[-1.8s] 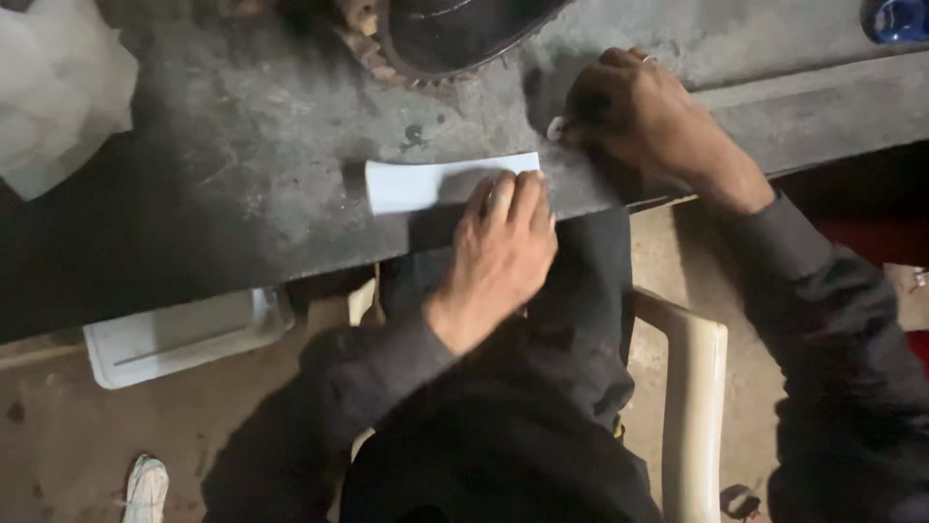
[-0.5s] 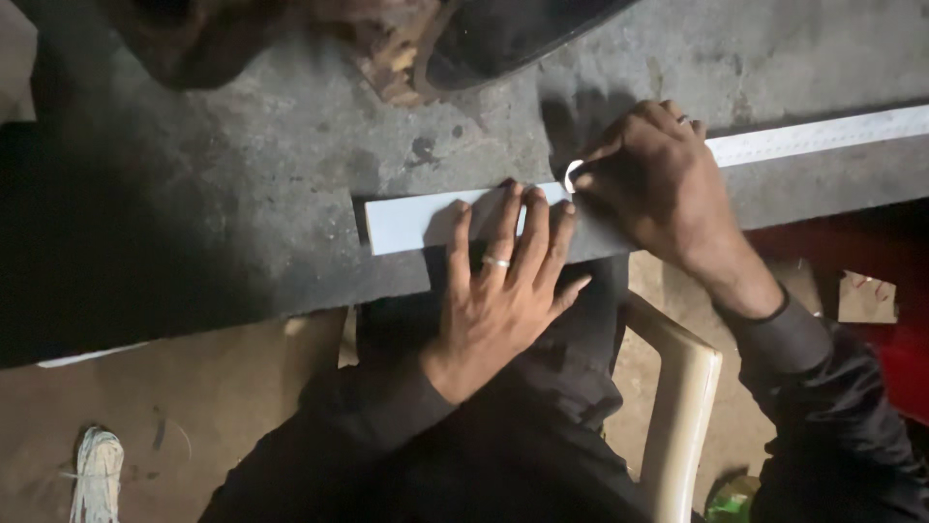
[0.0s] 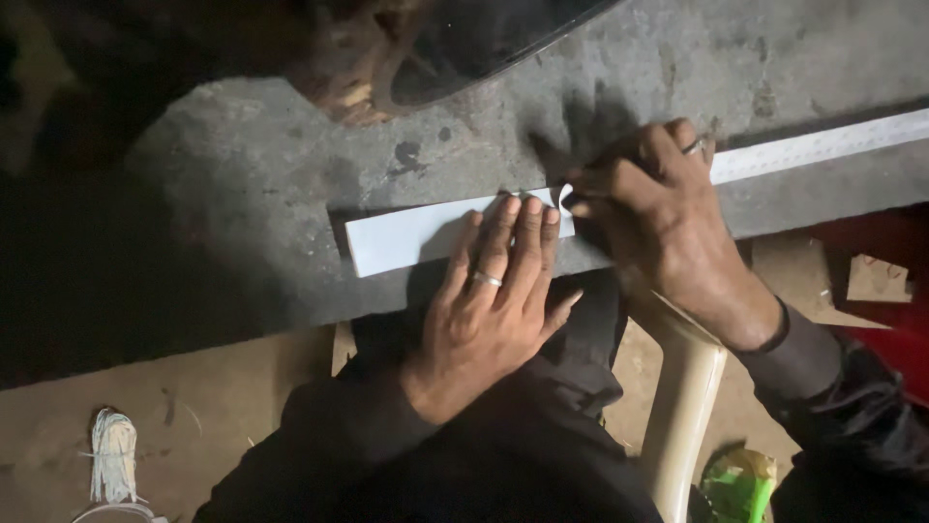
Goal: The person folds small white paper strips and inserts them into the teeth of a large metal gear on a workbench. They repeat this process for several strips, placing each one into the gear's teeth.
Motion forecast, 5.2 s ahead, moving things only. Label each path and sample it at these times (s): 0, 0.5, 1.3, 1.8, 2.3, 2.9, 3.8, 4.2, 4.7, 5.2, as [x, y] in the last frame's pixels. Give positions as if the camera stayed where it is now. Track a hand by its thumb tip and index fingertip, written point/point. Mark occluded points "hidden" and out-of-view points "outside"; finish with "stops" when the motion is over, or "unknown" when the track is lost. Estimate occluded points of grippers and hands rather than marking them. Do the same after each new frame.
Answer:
white paper strip: [459, 231] [454, 233] [540, 264] [545, 391] [571, 387] [423, 209] [460, 228] [456, 217] [462, 218] [454, 217]
left hand: [576, 294]/[546, 215] [569, 295]/[540, 213] [440, 306]/[389, 232] [568, 411]/[573, 402] [589, 416]/[584, 395] [579, 185]/[558, 155] [602, 293]/[561, 207] [595, 295]/[563, 207] [573, 294]/[539, 209] [540, 276]/[537, 211]
right hand: [580, 213]/[575, 183] [578, 200]/[583, 183] [637, 294]/[666, 282] [618, 373]/[653, 364] [587, 357]/[595, 357] [616, 167]/[619, 136] [584, 188]/[577, 154] [588, 155]/[589, 139] [568, 184]/[564, 167] [577, 216]/[578, 209]

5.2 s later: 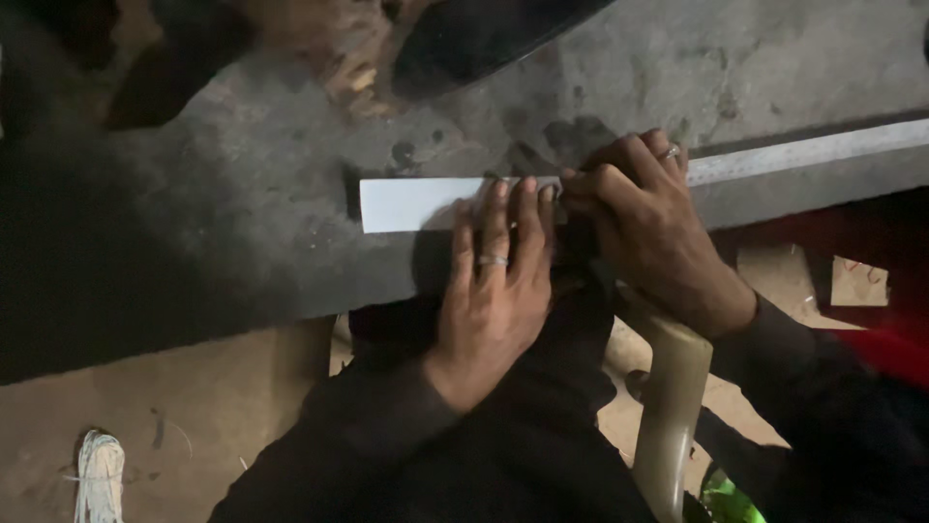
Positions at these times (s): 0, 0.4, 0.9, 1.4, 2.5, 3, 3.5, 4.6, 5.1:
white paper strip: [456, 200] [450, 203] [501, 279] [591, 273] [517, 264] [498, 248] [568, 187] [536, 0] outside
left hand: [541, 259]/[537, 191] [541, 259]/[533, 191] [507, 301]/[508, 278] [546, 293]/[549, 268] [513, 300]/[521, 233] [490, 262]/[503, 226] [456, 203]/[455, 163] [459, 189]/[456, 155] [462, 190]/[458, 156]
right hand: [576, 198]/[578, 190] [575, 229]/[578, 206] [590, 242]/[586, 211] [594, 292]/[604, 275] [520, 283]/[538, 239] [499, 263]/[521, 222] [525, 165]/[536, 142] [518, 9]/outside outside

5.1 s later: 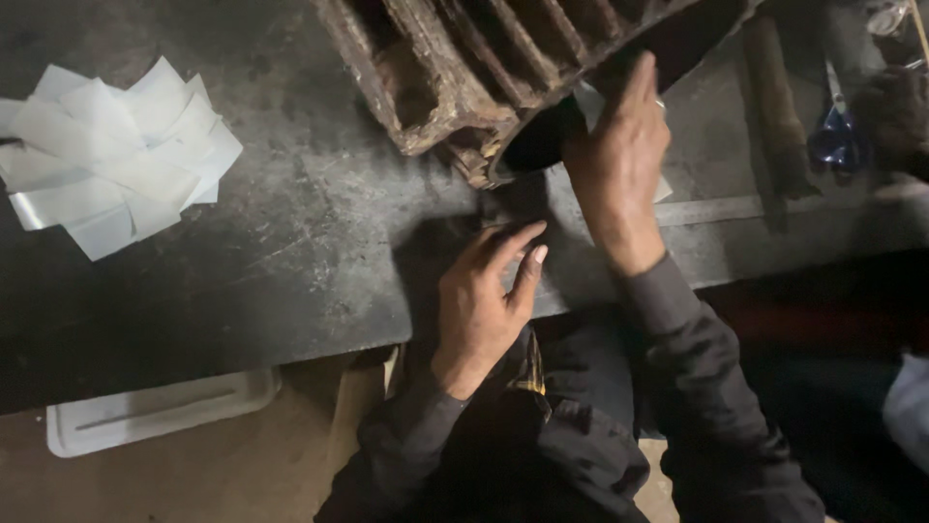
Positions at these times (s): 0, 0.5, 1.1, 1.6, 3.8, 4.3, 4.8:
left hand: [545, 248]/[541, 220] [544, 250]/[543, 221] [549, 255]/[543, 229] [555, 253]/[550, 230] [558, 261]/[553, 233] stops
right hand: [579, 106]/[647, 44] [568, 126]/[597, 101] [588, 111]/[604, 81] [602, 122]/[609, 94] unknown

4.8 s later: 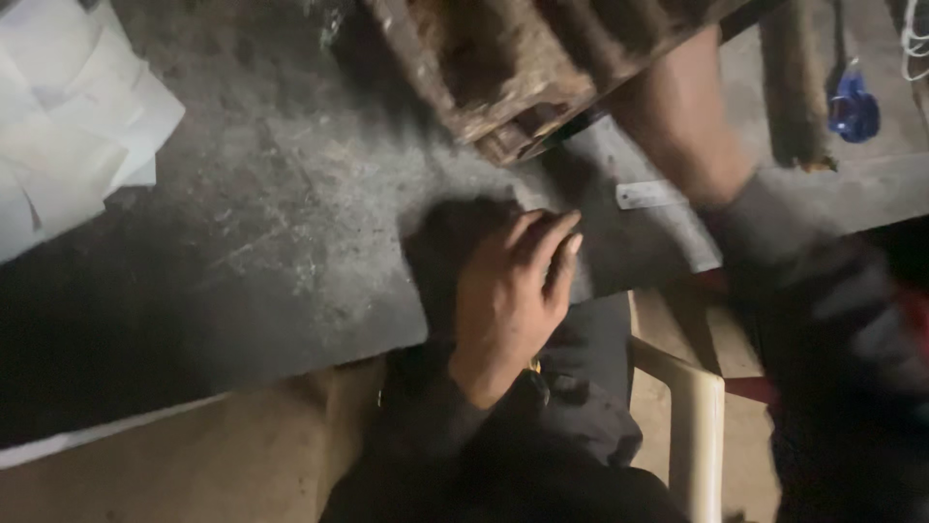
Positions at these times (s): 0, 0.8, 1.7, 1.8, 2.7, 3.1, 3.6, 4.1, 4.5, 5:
white paper strip: hidden hidden hidden hidden hidden [655, 389] [650, 411] [641, 411] [640, 405] [658, 410]
left hand: [576, 238]/[571, 211] [571, 246]/[565, 219] [68, 196]/outside [79, 182]/outside unknown

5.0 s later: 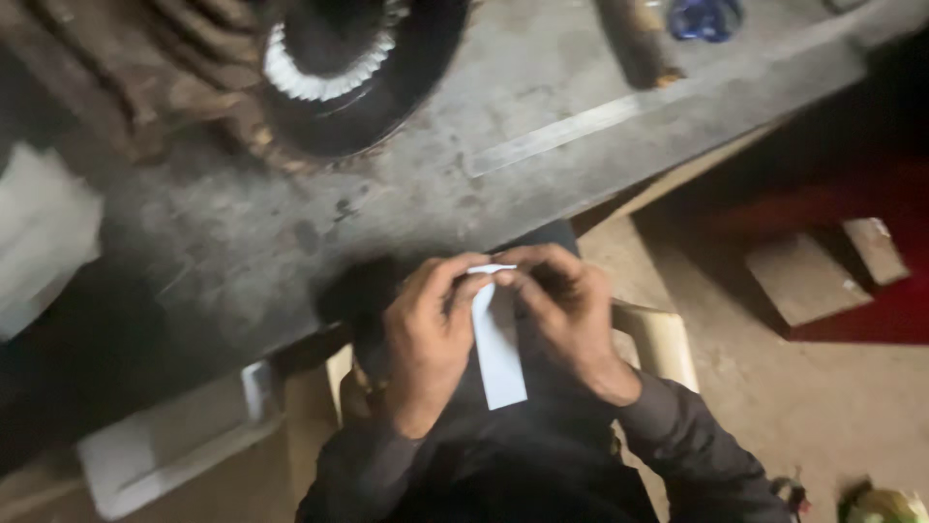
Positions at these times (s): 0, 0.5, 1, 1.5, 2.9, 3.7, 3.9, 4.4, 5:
white paper strip: [496, 337] [491, 331] [485, 333] [496, 335] [501, 325] [506, 315] [505, 327] [499, 317] [496, 306]
left hand: [482, 272]/[476, 258] [481, 261]/[475, 249] [485, 267]/[479, 253] [496, 268]/[485, 251] [499, 266]/[489, 254] [504, 265]/[497, 254] [503, 265]/[496, 254] [501, 265]/[492, 253] [502, 263]/[502, 254]
right hand: [507, 278]/[505, 263] [508, 278]/[511, 247] [507, 280]/[506, 262] [515, 273]/[512, 255] [519, 272]/[521, 254] [532, 269]/[532, 255] [536, 261]/[535, 250] [523, 275]/[522, 257] [528, 273]/[529, 251]

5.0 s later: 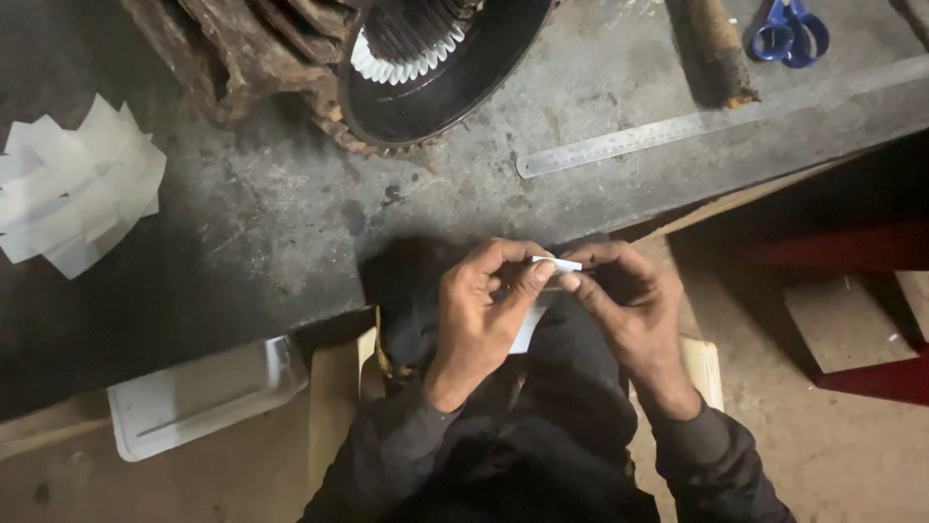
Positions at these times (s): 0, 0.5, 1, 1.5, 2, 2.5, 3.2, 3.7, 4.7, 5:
white paper strip: [534, 309] [533, 314] [531, 329] [527, 325] [513, 286] [607, 238] [459, 357] [544, 371] [511, 353] [545, 365]
left hand: [549, 268]/[548, 258] [547, 269]/[549, 262] [553, 276]/[552, 262] [541, 277]/[542, 274] [477, 247]/[475, 240] [513, 315]/[490, 257] [471, 292]/[480, 287] [555, 300]/[550, 277] [488, 306]/[482, 284] [529, 315]/[521, 286]
right hand: [570, 281]/[574, 259] [565, 273]/[569, 261] [567, 278]/[568, 263] [556, 290]/[557, 282] outside/[906, 169] [697, 251]/[690, 244] [681, 258]/[628, 248] [555, 300]/[556, 285] [714, 265]/[893, 209] [672, 302]/[695, 238]

